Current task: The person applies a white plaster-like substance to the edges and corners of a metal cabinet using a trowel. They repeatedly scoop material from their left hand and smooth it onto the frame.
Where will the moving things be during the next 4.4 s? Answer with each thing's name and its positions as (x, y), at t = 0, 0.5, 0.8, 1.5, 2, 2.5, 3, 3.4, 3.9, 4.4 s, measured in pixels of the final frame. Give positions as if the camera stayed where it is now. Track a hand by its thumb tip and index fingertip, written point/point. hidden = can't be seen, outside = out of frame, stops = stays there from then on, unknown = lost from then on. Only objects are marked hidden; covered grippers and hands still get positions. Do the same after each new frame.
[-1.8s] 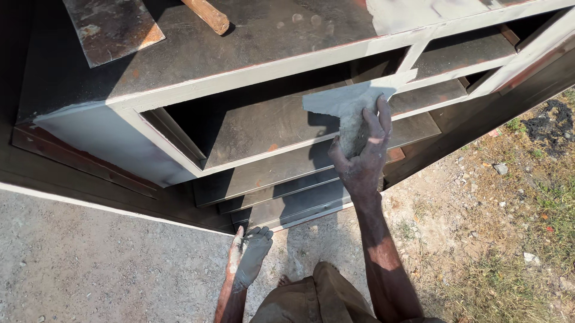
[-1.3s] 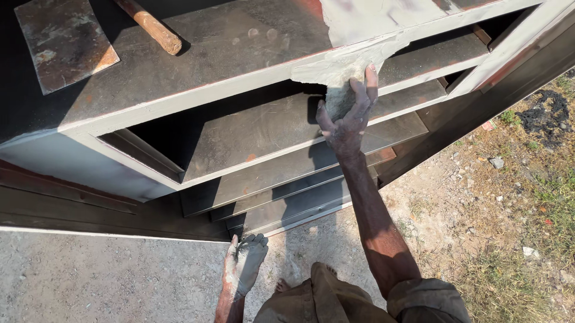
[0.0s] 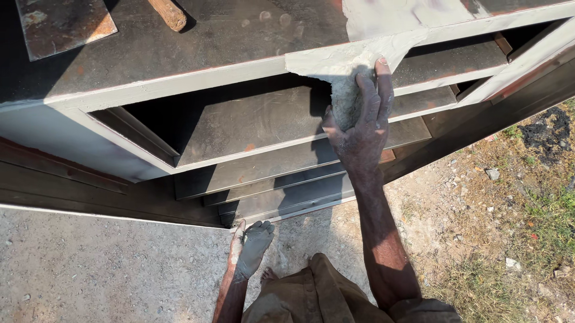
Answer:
T-shaped putty scraper: (352, 67) (404, 84) (399, 62) (398, 55) (404, 56) (417, 123) (362, 190) (450, 96) (352, 96) (364, 180)
lump of grey-white putty: (255, 245) (282, 193) (298, 164) (304, 174) (307, 176) (312, 168) (340, 168) (335, 173) (319, 185) (303, 192)
left hand: (241, 220)/(258, 222) (266, 168)/(290, 163) (277, 135)/(308, 125) (284, 149)/(314, 137) (289, 152)/(314, 142) (292, 146)/(316, 135) (311, 147)/(345, 134) (311, 141)/(344, 135) (295, 159)/(321, 150) (260, 166)/(313, 148)
right hand: (329, 104)/(362, 74) (375, 120)/(413, 91) (365, 93)/(408, 73) (370, 95)/(407, 70) (375, 98)/(417, 69) (411, 156)/(410, 126) (371, 227)/(370, 192) (457, 143)/(469, 100) (387, 147)/(363, 103) (389, 205)/(364, 189)

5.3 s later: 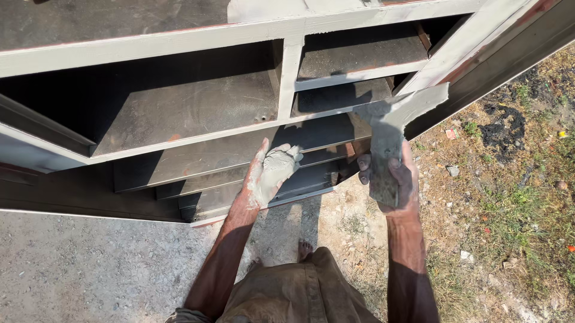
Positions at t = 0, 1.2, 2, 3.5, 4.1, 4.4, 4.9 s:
T-shaped putty scraper: (390, 126) (381, 36) (371, 39) (442, 30) (412, 31) (413, 57) (426, 31)
lump of grey-white putty: (277, 170) (273, 192) (270, 190) (281, 196) (284, 198) (287, 195) (287, 194)
left hand: (263, 139)/(287, 144) (258, 169)/(280, 170) (255, 170)/(277, 173) (263, 178)/(283, 175) (267, 178)/(287, 176) (268, 176)/(288, 175) (271, 177)/(291, 176)
right hand: (394, 163)/(381, 131) (353, 78)/(385, 50) (345, 87)/(372, 57) (409, 63)/(450, 37) (381, 68)/(422, 44) (384, 89)/(423, 62) (390, 72)/(433, 44)

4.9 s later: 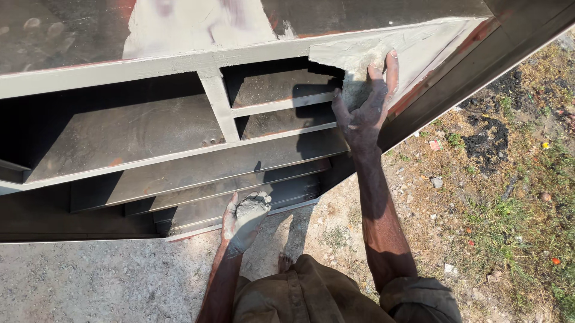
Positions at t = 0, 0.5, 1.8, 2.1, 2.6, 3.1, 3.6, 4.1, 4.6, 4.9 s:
T-shaped putty scraper: (365, 58) (353, 61) (338, 175) (216, 133) (380, 85) (341, 184) (313, 190) (227, 268) (215, 269) (225, 227)
lump of grey-white putty: (251, 214) (257, 216) (269, 192) (255, 216) (251, 216) (289, 189) (272, 193) (217, 256) (205, 260) (216, 218)
left hand: (235, 196)/(255, 195) (240, 196)/(262, 196) (239, 174)/(270, 160) (232, 201)/(256, 189) (224, 197)/(252, 183) (256, 167)/(294, 152) (247, 169)/(285, 162) (213, 221)/(243, 197) (132, 214)/(189, 210) (130, 208)/(175, 195)
right hand: (337, 97)/(371, 72) (333, 103)/(362, 74) (343, 210)/(344, 172) (254, 171)/(226, 131) (378, 124)/(384, 86) (357, 208)/(339, 183) (327, 203)/(310, 185) (265, 263)/(225, 287) (253, 260)/(216, 271) (234, 263)/(225, 231)

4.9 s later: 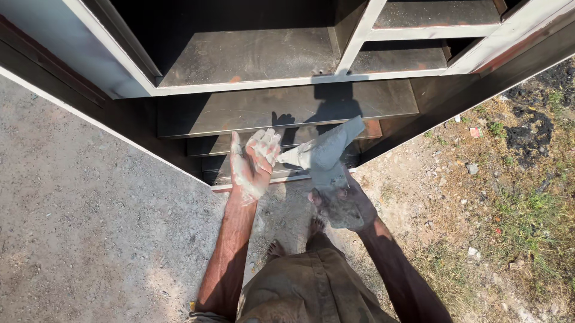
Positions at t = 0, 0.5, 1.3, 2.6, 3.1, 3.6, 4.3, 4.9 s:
T-shaped putty scraper: (326, 160) (293, 196) (370, 181) (351, 47) (349, 39) (364, 39) (357, 26) (368, 24)
lump of grey-white putty: (319, 151) (275, 184) (315, 178) (291, 248) (295, 250) (300, 240) stops
left hand: (236, 134)/(268, 131) (245, 182)/(267, 164) (293, 155)/(317, 152) (280, 225)/(294, 225) (280, 233)/(293, 231) (288, 222)/(297, 218) stops
right hand: (335, 191)/(322, 165) (310, 229)/(302, 194) (387, 195)/(372, 184) (380, 62)/(357, 55) (383, 51)/(359, 46) (390, 57)/(368, 48) (390, 48)/(370, 36) (397, 49)/(379, 35)

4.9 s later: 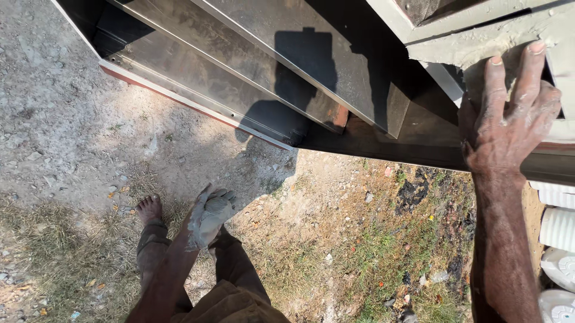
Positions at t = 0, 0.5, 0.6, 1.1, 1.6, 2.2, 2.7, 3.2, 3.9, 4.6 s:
T-shaped putty scraper: (492, 47) (510, 54) (515, 73) (507, 42) (503, 56) (491, 39) (504, 72) (367, 204) outside (478, 136)
lump of grey-white putty: (214, 215) (213, 221) (214, 220) (209, 222) (212, 220) (209, 221) (214, 215) (287, 196) (252, 196) (268, 208)
left hand: (208, 189)/(221, 191) (205, 196)/(222, 199) (209, 192)/(222, 196) (203, 196)/(220, 198) (209, 190)/(223, 193) (203, 193)/(219, 196) (207, 190)/(220, 187) (268, 160)/(311, 163) (218, 174)/(246, 165) (246, 190)/(265, 172)
right hand: (485, 99)/(497, 71) (495, 103)/(510, 75) (490, 121)/(512, 94) (493, 101)/(502, 76) (487, 110)/(501, 80) (475, 112)/(488, 78) (469, 129)/(494, 94) (356, 243)/(338, 222) (521, 189)/(568, 136) (447, 171)/(457, 137)

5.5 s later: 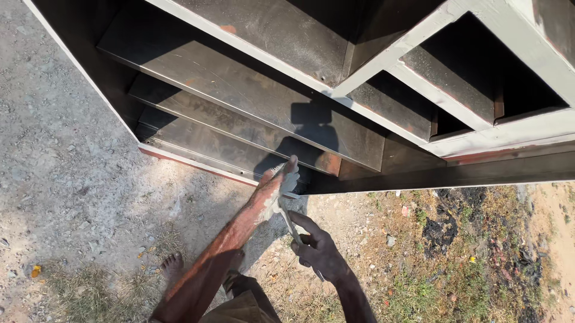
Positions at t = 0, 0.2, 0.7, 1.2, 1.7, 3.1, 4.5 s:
T-shaped putty scraper: (287, 218) (301, 218) (435, 57) (427, 29) (423, 42) (416, 29) (402, 149)
lump of grey-white putty: (287, 182) (273, 178) (240, 210) (225, 231) (228, 228) (220, 226) (248, 189)
left hand: (287, 156)/(297, 169) (265, 145)/(289, 157) (236, 192)/(245, 193) (220, 208)/(233, 204) (226, 204)/(239, 208) (217, 203)/(230, 206) (229, 176)/(259, 167)
right hand: (298, 248)/(294, 216) (316, 240)/(307, 221) (421, 119)/(428, 77) (436, 88)/(429, 59) (432, 99)/(421, 68) (429, 86)/(417, 56) (401, 184)/(402, 154)

